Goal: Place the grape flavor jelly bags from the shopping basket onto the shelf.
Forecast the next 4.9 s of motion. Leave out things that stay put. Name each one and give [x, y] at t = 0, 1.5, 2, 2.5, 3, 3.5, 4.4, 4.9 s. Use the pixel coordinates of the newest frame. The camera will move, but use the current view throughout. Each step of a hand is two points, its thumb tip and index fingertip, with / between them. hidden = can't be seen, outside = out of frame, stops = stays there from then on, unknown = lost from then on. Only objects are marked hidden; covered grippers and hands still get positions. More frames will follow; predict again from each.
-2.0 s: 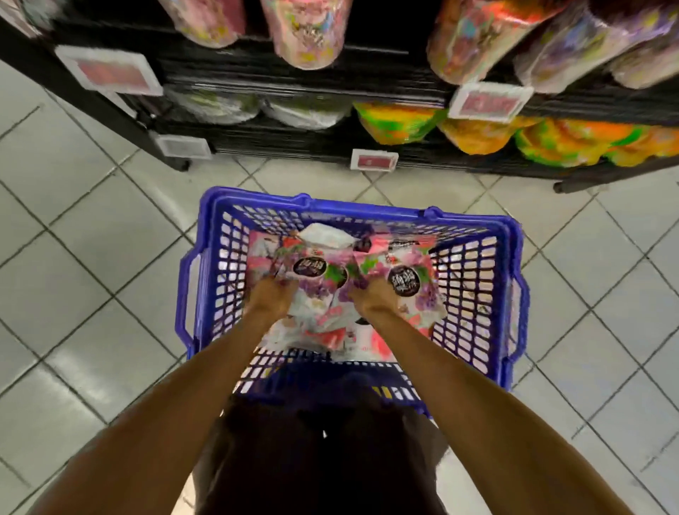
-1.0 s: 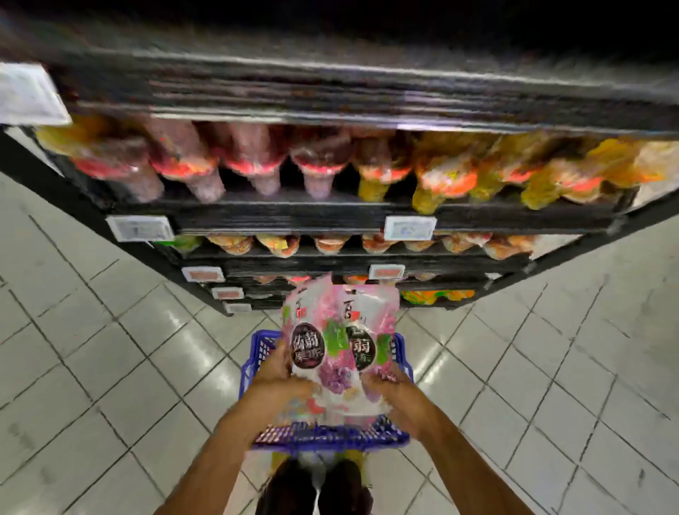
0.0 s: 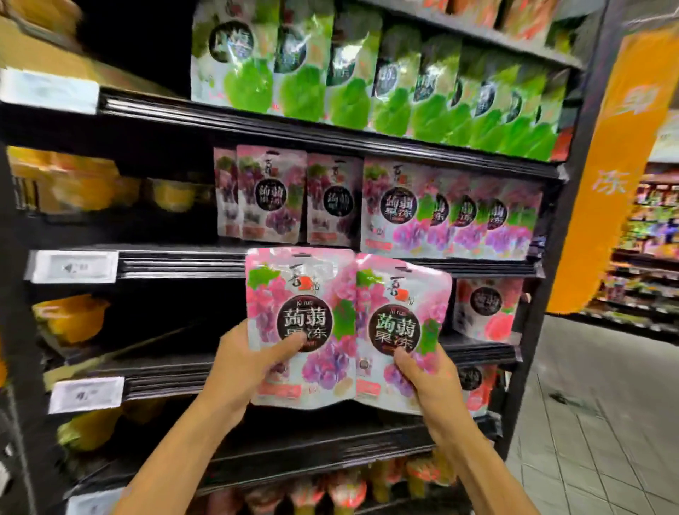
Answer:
grape jelly bag: [398, 331] [359, 205] [352, 205] [356, 207] [374, 202] stops
grape jelly bag: [301, 326] [290, 243] [300, 254] [300, 253] [307, 244] [323, 200] stops
left hand: [306, 344]/[291, 324] [298, 249]/[283, 243] [305, 260]/[294, 256] [307, 259]/[293, 255] [313, 247]/[302, 245] [322, 239]/[315, 217] [332, 267]/[323, 234] [323, 301]/[329, 279]
right hand: [395, 356]/[396, 338] [357, 200]/[384, 197] [356, 234]/[379, 217] [361, 233]/[390, 217] [325, 248]/[324, 246] [331, 201]/[338, 205] [343, 238]/[357, 216] [346, 279]/[354, 261]

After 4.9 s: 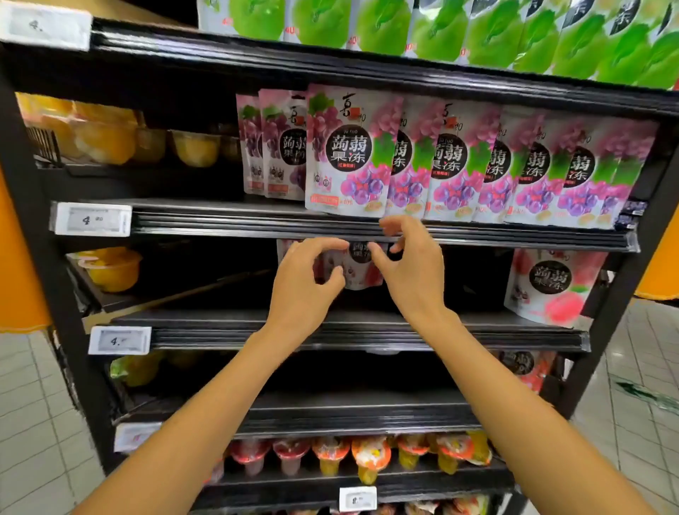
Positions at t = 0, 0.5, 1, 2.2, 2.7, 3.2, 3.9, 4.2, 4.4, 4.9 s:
grape jelly bag: hidden hidden hidden outside outside [314, 390] [330, 252] [295, 212] [282, 184] [268, 134]
grape jelly bag: hidden hidden hidden outside outside [232, 381] [241, 248] [216, 222] [203, 214] [197, 204]
left hand: [340, 267]/[348, 243] outside outside outside outside [236, 416]/[230, 409] [240, 270]/[240, 251] [215, 246]/[221, 230] [204, 238]/[207, 220] [194, 228]/[200, 208]
right hand: [371, 244]/[381, 223] outside outside outside outside [341, 401]/[346, 378] [358, 276]/[364, 261] [332, 245]/[346, 233] [321, 214]/[343, 198] [295, 150]/[317, 147]

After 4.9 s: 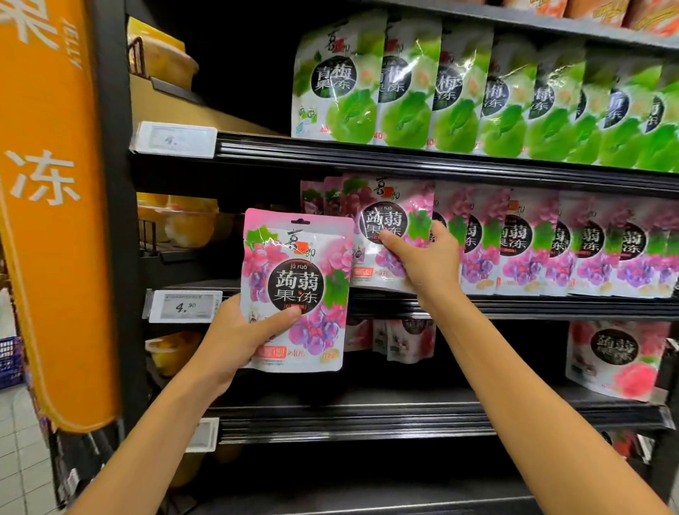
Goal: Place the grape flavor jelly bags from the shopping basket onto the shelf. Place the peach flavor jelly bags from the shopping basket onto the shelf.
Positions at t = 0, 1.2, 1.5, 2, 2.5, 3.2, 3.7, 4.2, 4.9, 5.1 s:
grape jelly bag: [296, 290] [310, 303] [310, 301] [316, 294] [327, 272] [332, 228] stops
left hand: [297, 315]/[293, 292] [318, 326]/[309, 305] [320, 325]/[312, 304] [325, 318]/[318, 298] [305, 269]/[303, 265] [329, 307]/[333, 266] [333, 310]/[334, 270] [335, 326]/[339, 296] outside outside
right hand: [380, 235]/[400, 232] [376, 266]/[416, 246] [376, 269]/[415, 249] [348, 288]/[368, 275] [350, 281]/[352, 275] [345, 244]/[363, 227] [349, 258]/[375, 230] [359, 284]/[383, 261] outside outside

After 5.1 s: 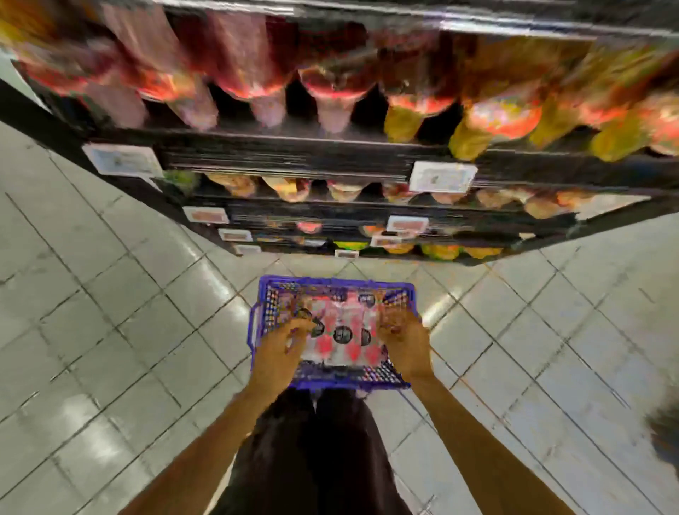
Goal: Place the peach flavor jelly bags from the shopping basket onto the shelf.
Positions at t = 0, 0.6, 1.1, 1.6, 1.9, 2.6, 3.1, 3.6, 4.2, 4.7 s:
grape jelly bag: [304, 319] [304, 319] [304, 318] [314, 325] [316, 318] [120, 109] hidden hidden hidden hidden
peach jelly bag: [319, 331] [319, 331] [320, 326] [329, 340] [347, 334] hidden hidden hidden hidden hidden
left hand: [301, 336]/[313, 326] [295, 339]/[297, 342] [303, 326]/[290, 326] [311, 348]/[304, 335] [315, 353]/[301, 304] [169, 234]/[90, 40] unknown
right hand: [374, 332]/[376, 332] [345, 351]/[345, 349] [316, 335]/[325, 340] [326, 354]/[331, 339] [343, 357]/[345, 341] [539, 265]/[510, 201] unknown

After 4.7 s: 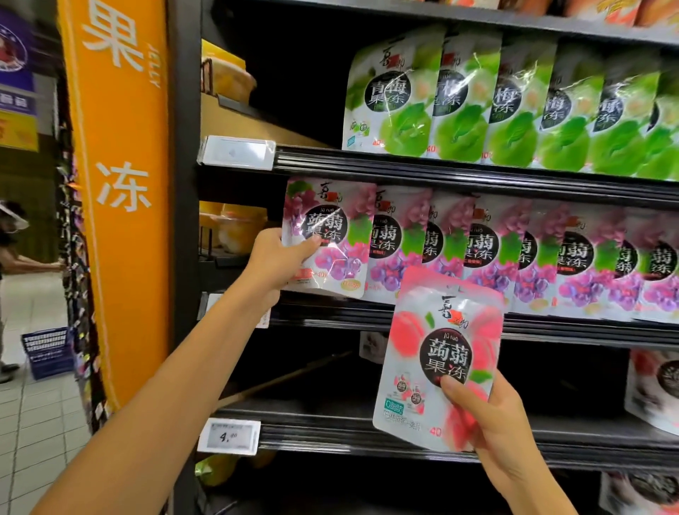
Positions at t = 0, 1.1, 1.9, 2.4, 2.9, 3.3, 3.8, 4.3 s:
grape jelly bag: [328, 236] [337, 235] [335, 247] [335, 247] hidden hidden hidden hidden
peach jelly bag: [441, 358] [422, 351] [466, 379] [584, 425] [678, 404] outside [676, 393] [668, 391]
left hand: [317, 236]/[316, 242] [338, 273]/[310, 238] [429, 410]/[428, 405] [558, 461]/[561, 456] [660, 427]/[647, 400] outside/[670, 389] [676, 426]/[650, 390] outside/[642, 390]
right hand: [442, 390]/[442, 362] [421, 378]/[427, 356] [464, 405]/[473, 384] [612, 439]/[606, 429] outside outside outside outside

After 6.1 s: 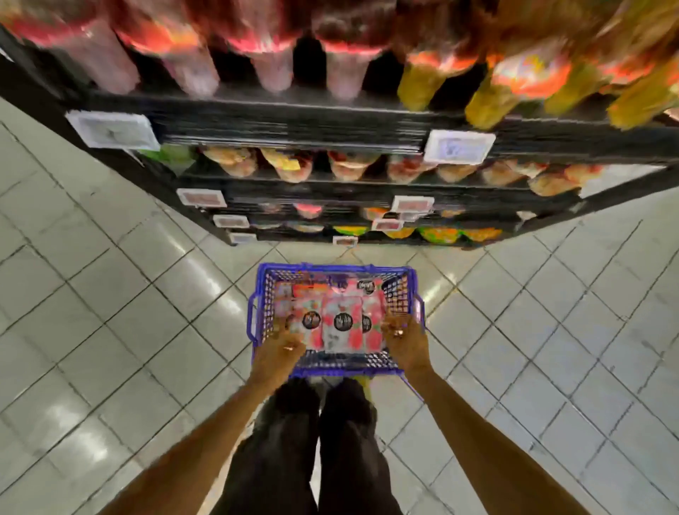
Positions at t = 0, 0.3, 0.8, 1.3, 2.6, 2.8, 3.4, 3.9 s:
peach jelly bag: [309, 322] [309, 322] [309, 320] [310, 324] outside hidden hidden hidden
left hand: [296, 350]/[300, 350] [297, 357]/[299, 362] [312, 331]/[296, 325] [316, 334]/[304, 330] unknown
right hand: [386, 332]/[392, 324] [367, 349]/[364, 349] [338, 328]/[359, 328] [343, 329]/[360, 330] unknown

